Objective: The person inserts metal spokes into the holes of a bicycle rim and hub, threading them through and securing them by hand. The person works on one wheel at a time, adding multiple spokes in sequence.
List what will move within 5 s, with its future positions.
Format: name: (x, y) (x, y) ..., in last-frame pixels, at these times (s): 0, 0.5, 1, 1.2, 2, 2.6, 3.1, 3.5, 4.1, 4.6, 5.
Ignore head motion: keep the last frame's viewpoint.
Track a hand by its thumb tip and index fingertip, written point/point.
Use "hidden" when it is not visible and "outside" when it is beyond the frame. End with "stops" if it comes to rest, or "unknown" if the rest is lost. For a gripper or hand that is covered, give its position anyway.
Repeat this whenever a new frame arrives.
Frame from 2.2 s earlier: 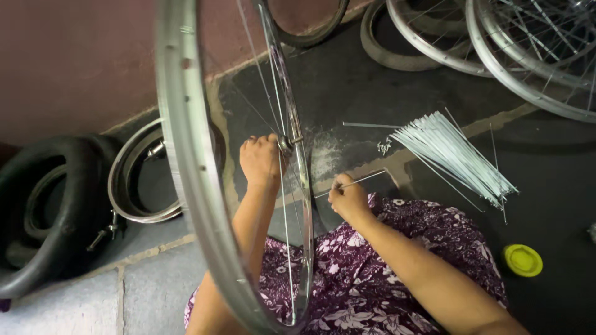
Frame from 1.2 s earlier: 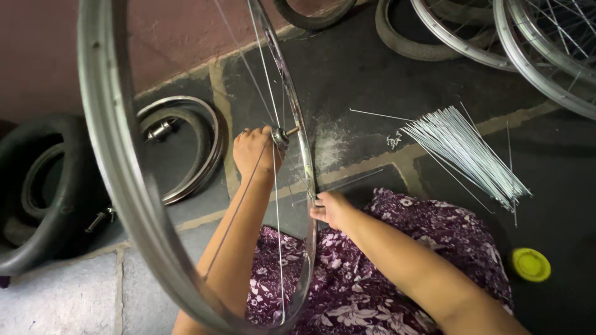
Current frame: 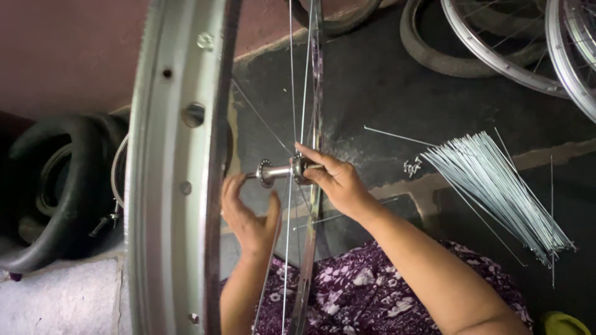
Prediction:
thin metal spoke: (343, 215) (342, 218) (248, 219) (208, 220) (237, 205) (245, 203) (245, 202) (248, 201) (281, 189) (357, 172) (359, 185)
left hand: (272, 195)/(249, 180) (306, 225)/(305, 226) (153, 229)/(158, 228) (146, 232)/(152, 231) (175, 223)/(180, 220) (182, 215)/(185, 213) (183, 217)/(187, 215) (187, 217)/(190, 213) (225, 205)/(229, 206) (280, 195)/(263, 174) (282, 176)/(282, 160)

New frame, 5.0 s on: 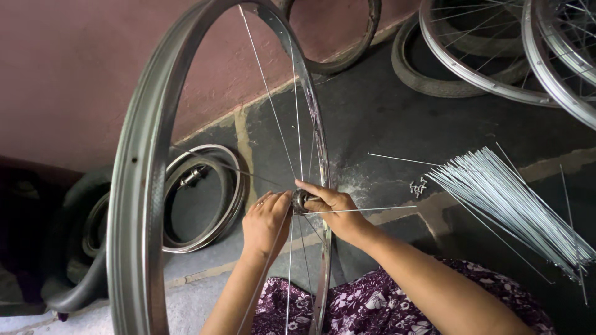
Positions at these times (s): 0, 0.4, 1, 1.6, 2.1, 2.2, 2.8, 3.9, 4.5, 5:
partly laced bicycle wheel (silver rim with hub): (291, 202) (288, 201) (269, 205) (280, 204) (278, 202) (277, 201) (268, 202) (260, 200) (211, 265) (228, 278)
thin metal spoke: (359, 210) (355, 211) (360, 187) (309, 267) (279, 286) (265, 295) (221, 301) (214, 238) (208, 235) hidden
left hand: (290, 206)/(289, 192) (287, 208)/(286, 194) (271, 209)/(267, 198) (280, 208)/(278, 199) (278, 207)/(277, 197) (276, 206)/(278, 196) (275, 209)/(274, 200) (261, 203)/(258, 199) (159, 331)/(176, 254) outside
right hand: (306, 207)/(297, 181) (317, 219)/(325, 186) (349, 194)/(348, 189) (311, 288)/(316, 283) outside (263, 334)/outside (225, 327)/(191, 329) (210, 240)/(205, 243) (206, 244)/(203, 225) (311, 240)/(312, 221)

